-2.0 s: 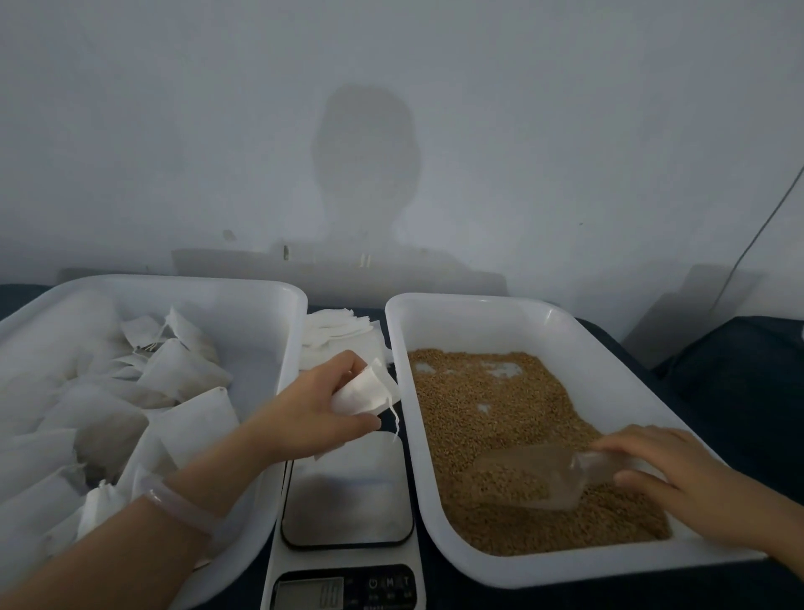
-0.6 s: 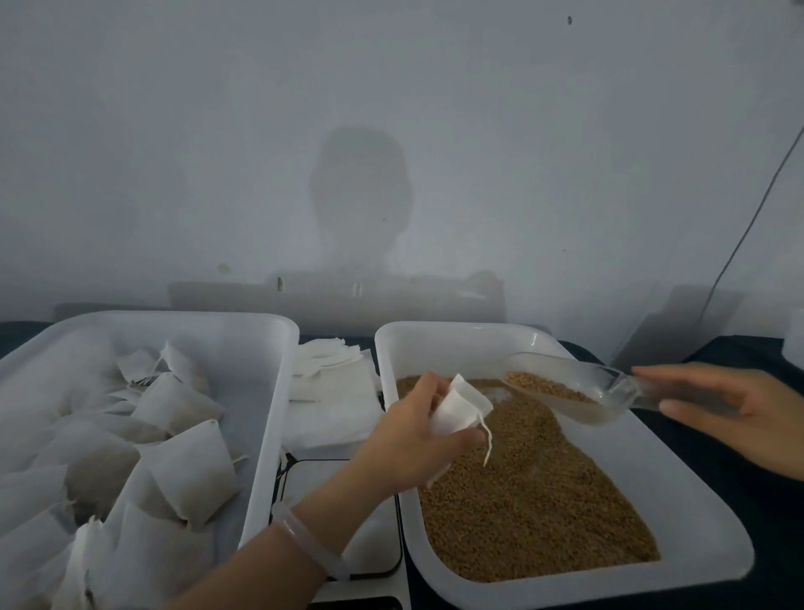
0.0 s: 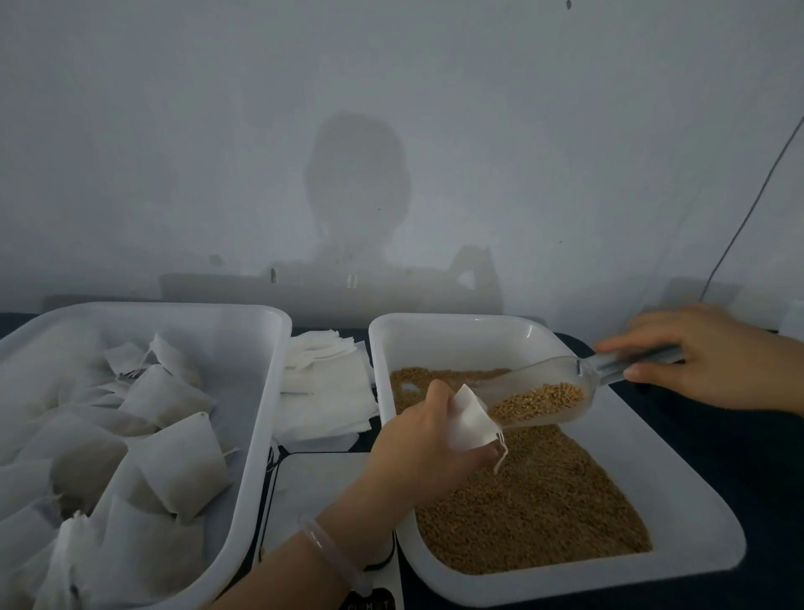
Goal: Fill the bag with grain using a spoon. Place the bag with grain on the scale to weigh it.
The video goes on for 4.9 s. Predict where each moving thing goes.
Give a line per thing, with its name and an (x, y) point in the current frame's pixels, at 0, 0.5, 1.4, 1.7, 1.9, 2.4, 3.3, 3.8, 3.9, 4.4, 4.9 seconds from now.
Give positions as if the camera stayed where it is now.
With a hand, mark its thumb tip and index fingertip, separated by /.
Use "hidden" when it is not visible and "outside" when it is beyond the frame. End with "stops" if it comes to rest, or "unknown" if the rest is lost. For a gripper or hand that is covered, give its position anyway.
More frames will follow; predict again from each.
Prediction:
clear plastic scoop: (543, 391) (529, 377) (522, 486) (526, 458) (551, 406) (530, 368) (521, 453) (496, 501) stops
white drawstring filter bag: (471, 424) (471, 420) (453, 409) (450, 408) (451, 412) (462, 422) (442, 419) (377, 396) (364, 397) (345, 402) (329, 464)
left hand: (500, 442)/(455, 408) (495, 433)/(450, 410) (470, 414)/(435, 401) (477, 417)/(439, 399) (479, 426)/(439, 406) (488, 435)/(445, 406) (448, 408)/(449, 415) (388, 365)/(422, 356) (374, 364)/(406, 352) (333, 446)/(325, 432) (327, 461)/(303, 461)
right hand: (617, 372)/(585, 348) (595, 340)/(568, 319) (576, 474)/(547, 455) (603, 465)/(580, 439) (630, 419)/(603, 388) (612, 336)/(583, 314) (584, 460)/(561, 436) (415, 422)/(403, 383) (366, 414)/(358, 386) (329, 430)/(340, 421) (331, 470)/(368, 472)

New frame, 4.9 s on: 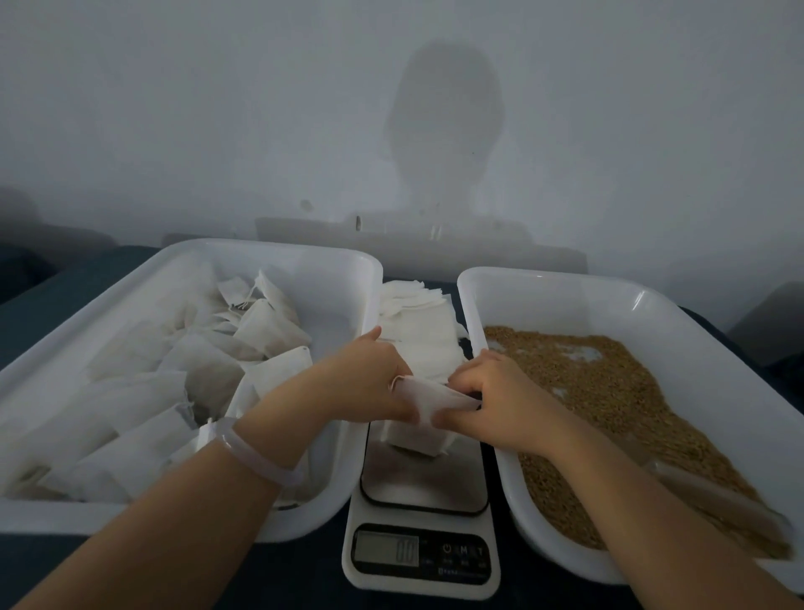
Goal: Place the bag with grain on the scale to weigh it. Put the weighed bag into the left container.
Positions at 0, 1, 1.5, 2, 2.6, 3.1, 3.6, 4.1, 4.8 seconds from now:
clear plastic scoop: (660, 475) (660, 475) (660, 475) (660, 475) (660, 475) (660, 475) (660, 475) (660, 475) (616, 422)
white drawstring filter bag: (427, 410) (426, 423) (431, 407) (432, 407) (426, 406) (429, 401) (446, 362) (447, 363) (429, 336)
left hand: (423, 406)/(402, 403) (431, 422)/(410, 414) (433, 424)/(440, 378) (429, 425)/(440, 378) (434, 395)/(409, 390) (440, 391)/(419, 391) (445, 400)/(453, 352) (429, 385)/(435, 364) (433, 370)/(435, 353)
right hand: (429, 416)/(470, 424) (420, 426)/(450, 423) (423, 427)/(410, 371) (425, 425)/(413, 364) (423, 411)/(434, 368) (424, 395)/(436, 396) (458, 341)/(453, 338) (469, 351)/(459, 348) (665, 457)/(675, 436)

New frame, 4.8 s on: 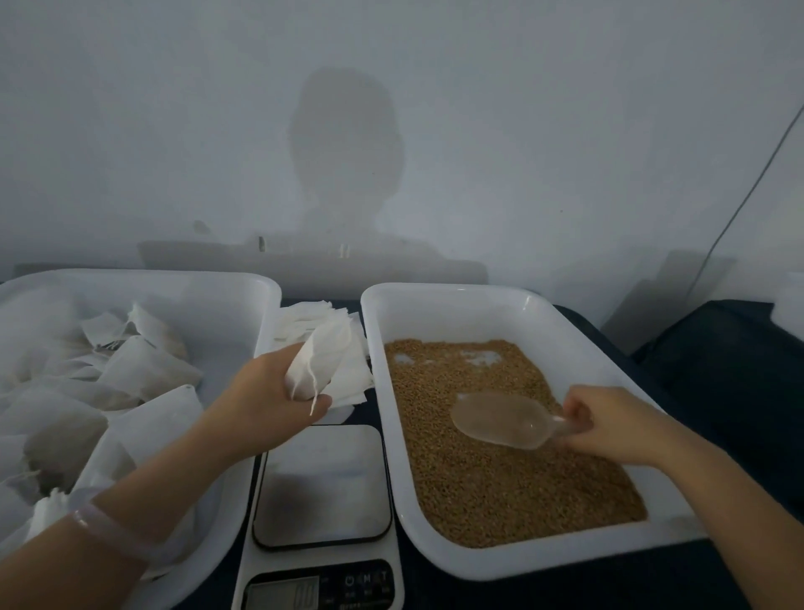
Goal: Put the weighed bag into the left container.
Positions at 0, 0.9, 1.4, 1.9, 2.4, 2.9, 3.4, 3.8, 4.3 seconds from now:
clear plastic scoop: (506, 420) (519, 442) (527, 435) (537, 438) (556, 436) (578, 448) (596, 357) (559, 348) (557, 347)
white drawstring filter bag: (320, 360) (325, 367) (326, 369) (328, 370) (434, 343) (464, 372) (460, 375) stops
left hand: (328, 394)/(326, 377) (323, 396)/(314, 382) (324, 395)/(315, 381) (322, 398)/(315, 378) (423, 373)/(419, 364) (442, 392)/(439, 377) (442, 396)/(445, 370) (437, 392)/(440, 368) (440, 389)/(437, 371)
right hand: (547, 445)/(554, 426) (567, 447)/(543, 423) (579, 435)/(557, 409) (589, 441)/(567, 412) (614, 446)/(590, 414) (629, 450)/(606, 419) (657, 371)/(626, 342) (614, 332)/(586, 308) (614, 323)/(587, 295)

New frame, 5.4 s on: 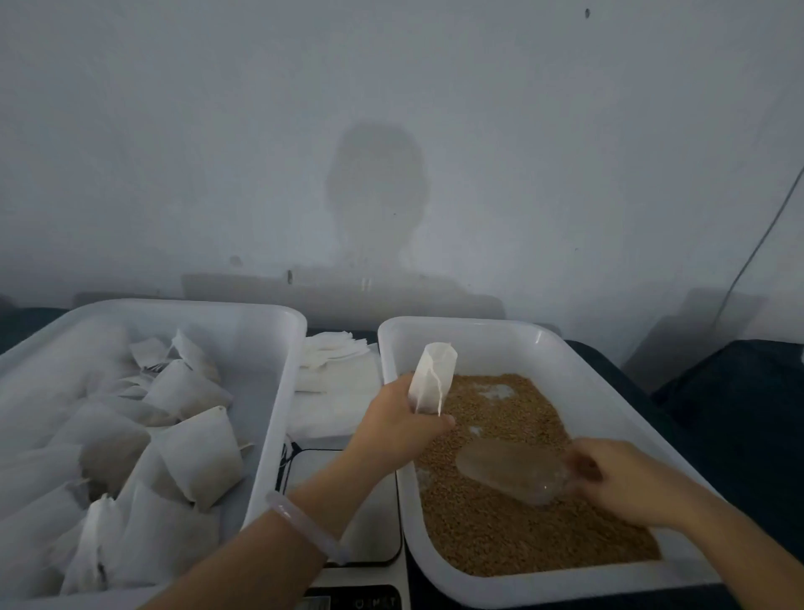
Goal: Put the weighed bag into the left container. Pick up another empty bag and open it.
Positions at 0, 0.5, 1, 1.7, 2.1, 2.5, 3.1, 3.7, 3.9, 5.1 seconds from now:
clear plastic scoop: (515, 470) (543, 490) stops
white drawstring filter bag: (432, 380) (345, 409) (333, 459) (338, 493) (339, 482) (338, 482) (336, 481) (328, 452) (270, 347) (228, 461)
left hand: (447, 417)/(434, 399) (366, 462)/(375, 444) (340, 449)/(327, 461) (342, 473)/(343, 474) (351, 473)/(347, 431) (351, 463)/(353, 427) (339, 458)/(351, 429) (344, 441)/(331, 451) (279, 344)/(280, 362) (212, 406)/(198, 393)
right hand: (557, 489)/(553, 475) (346, 441)/(348, 387) (333, 465)/(348, 463) (337, 483)/(337, 470) (338, 479)/(337, 426) (340, 473)/(334, 424) (337, 474)/(337, 425) (343, 432)/(342, 429) (363, 399)/(363, 380) (361, 420)/(352, 413)

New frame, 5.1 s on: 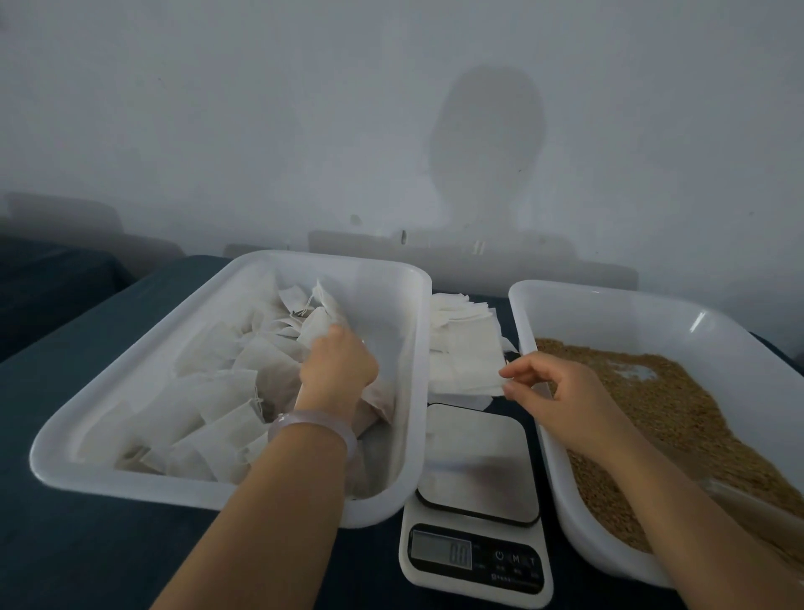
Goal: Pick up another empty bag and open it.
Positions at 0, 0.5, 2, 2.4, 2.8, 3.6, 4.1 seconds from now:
white drawstring filter bag: (372, 402) hidden (366, 367) stops
white drawstring filter bag: (467, 358) (456, 352) (483, 336) (498, 363) (483, 359) (533, 346) (520, 336)
left hand: (353, 352)/(339, 338) (428, 336)/(408, 339) (460, 315)/(463, 311) (501, 364)/(515, 345) (492, 368)/(473, 365) (529, 361)/(516, 324) (492, 338)/(499, 320)
right hand: (503, 382)/(494, 374) (464, 362)/(463, 357) (510, 363)/(512, 333) (516, 347)/(509, 339) (502, 349)/(489, 360) (547, 343)/(523, 352) (525, 350)/(514, 333)

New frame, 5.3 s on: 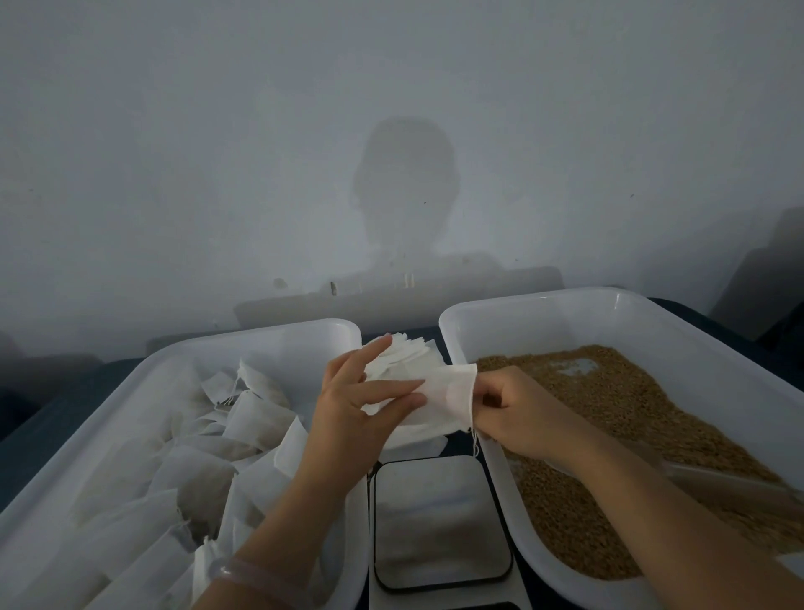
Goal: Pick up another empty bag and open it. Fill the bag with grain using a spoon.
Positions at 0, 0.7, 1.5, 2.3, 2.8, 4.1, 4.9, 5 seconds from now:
clear plastic scoop: (660, 469) (660, 469) (660, 469) (629, 525) (664, 534) hidden outside outside
white drawstring filter bag: (436, 399) (441, 421) (414, 404) (422, 411) (425, 410) (550, 418) (580, 433) (581, 435)
left hand: (423, 396)/(428, 379) (463, 449)/(443, 397) (450, 413)/(428, 390) (460, 414)/(426, 396) (456, 418)/(425, 397) (582, 436)/(541, 395) (624, 433)/(565, 399) (622, 434)/(561, 403)
right hand: (453, 403)/(448, 421) (440, 429)/(426, 427) (627, 442)/(615, 419) (695, 519)/(672, 483) (695, 504)/(689, 490) outside/(764, 368) (691, 313)/(648, 286) (689, 309)/(644, 282)

